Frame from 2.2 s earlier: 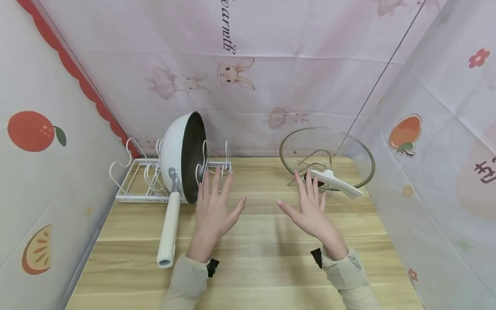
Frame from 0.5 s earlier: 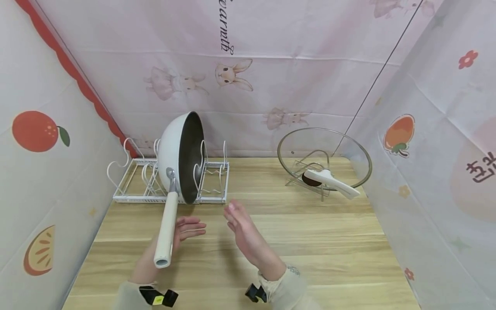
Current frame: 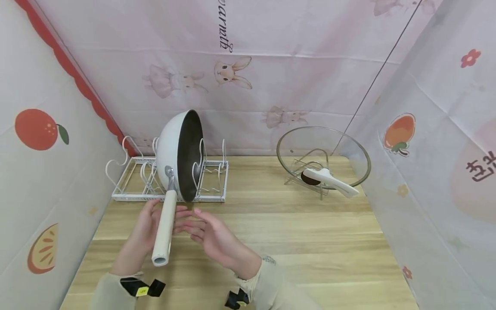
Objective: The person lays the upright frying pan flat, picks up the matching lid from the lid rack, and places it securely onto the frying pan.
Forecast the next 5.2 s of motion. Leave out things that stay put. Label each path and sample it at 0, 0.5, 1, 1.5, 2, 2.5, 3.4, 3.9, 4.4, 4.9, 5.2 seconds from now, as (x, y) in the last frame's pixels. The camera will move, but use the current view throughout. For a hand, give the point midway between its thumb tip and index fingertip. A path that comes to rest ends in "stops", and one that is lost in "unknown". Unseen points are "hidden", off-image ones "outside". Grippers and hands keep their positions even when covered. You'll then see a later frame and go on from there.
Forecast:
white frying pan with dark interior: (178, 158) (178, 158) (179, 157) (178, 158) (179, 158) (179, 157) (176, 149) (175, 145) (171, 137) (166, 127) (164, 121)
left hand: (171, 202) (171, 196) (173, 190) (176, 192) (177, 202) (178, 205) (177, 203) (177, 203) (176, 200) (174, 197) (173, 196)
right hand: (190, 212) (164, 220) (148, 224) (146, 227) (149, 228) (150, 232) (146, 237) (144, 242) (144, 247) (143, 251) (145, 255)

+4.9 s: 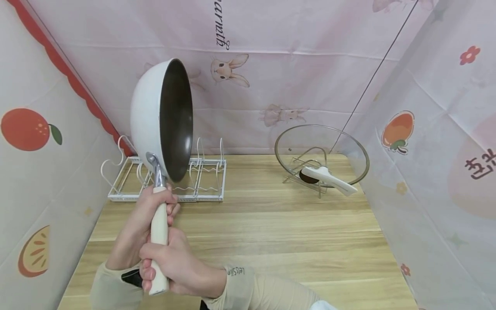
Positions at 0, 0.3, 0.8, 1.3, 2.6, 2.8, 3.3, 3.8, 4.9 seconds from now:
white frying pan with dark interior: (162, 127) (160, 121) (162, 114) (163, 112) (171, 112) (172, 112) (175, 111) (175, 113) (173, 117)
left hand: (170, 197) (170, 196) (170, 192) (169, 189) (181, 194) stops

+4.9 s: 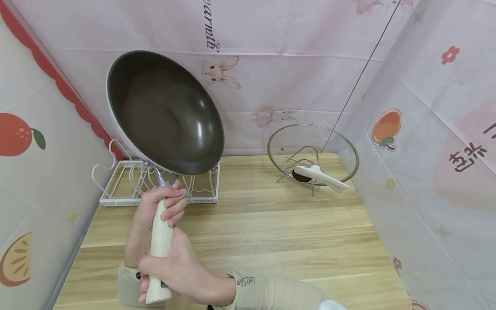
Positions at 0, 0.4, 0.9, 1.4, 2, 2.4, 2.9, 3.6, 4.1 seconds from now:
white frying pan with dark interior: (165, 118) (167, 123) (172, 126) (170, 126) (172, 131) (169, 132) stops
left hand: (174, 192) (174, 193) (176, 192) (174, 191) (171, 191) (168, 192) (162, 192) stops
right hand: (139, 258) (137, 259) (139, 259) (139, 251) (134, 266) (134, 269) (155, 258) (190, 175) (222, 104)

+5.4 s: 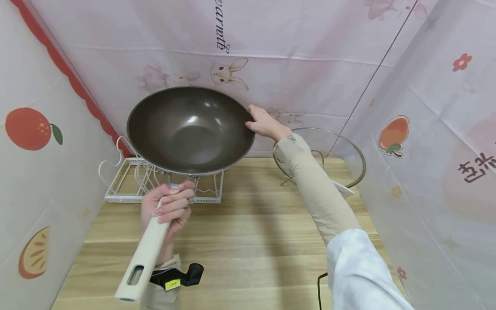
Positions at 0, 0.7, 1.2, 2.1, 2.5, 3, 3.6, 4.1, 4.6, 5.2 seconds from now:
white frying pan with dark interior: (190, 136) (204, 127) (212, 126) (227, 133) (235, 137) (242, 150) (245, 166) (251, 179) (262, 195) (262, 203)
left hand: (174, 189) (184, 179) (185, 179) (185, 195) (184, 196) (188, 204) (189, 215) (193, 215) (199, 227) (201, 231)
right hand: (245, 121) (261, 120) (273, 124) (287, 135) (296, 146) (301, 161) (301, 181) (304, 199) (310, 220) (306, 228)

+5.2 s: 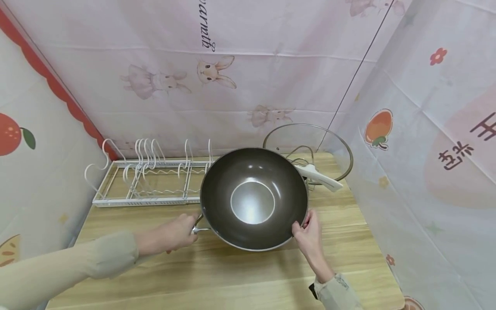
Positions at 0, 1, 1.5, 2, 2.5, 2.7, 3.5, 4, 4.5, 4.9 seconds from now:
left hand: (192, 231) (202, 232) (204, 232) (206, 233) (204, 237) (202, 236) (208, 226) (237, 190) (260, 166) (277, 169)
right hand: (297, 224) (293, 225) (291, 224) (290, 221) (288, 220) (289, 220) (293, 218) (314, 192) (319, 177) (313, 174)

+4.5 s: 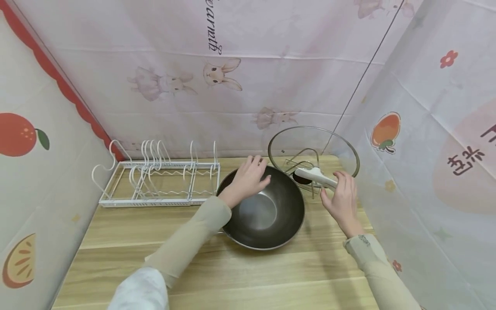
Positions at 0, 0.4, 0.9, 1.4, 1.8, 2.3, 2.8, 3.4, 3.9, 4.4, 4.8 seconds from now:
glass lid with white handle: (314, 158) (314, 158) (314, 158) (314, 158) (314, 157) (317, 154) (326, 150) (335, 144) (342, 140) (351, 137) (355, 137)
left hand: (265, 169) (282, 171) (292, 173) (292, 173) (294, 173) (293, 172) (291, 173) (292, 173) (297, 178) (295, 186) (280, 192)
right hand: (325, 180) (320, 177) (316, 179) (315, 182) (314, 180) (316, 177) (324, 174) (330, 173) (336, 169) (345, 172) (349, 176)

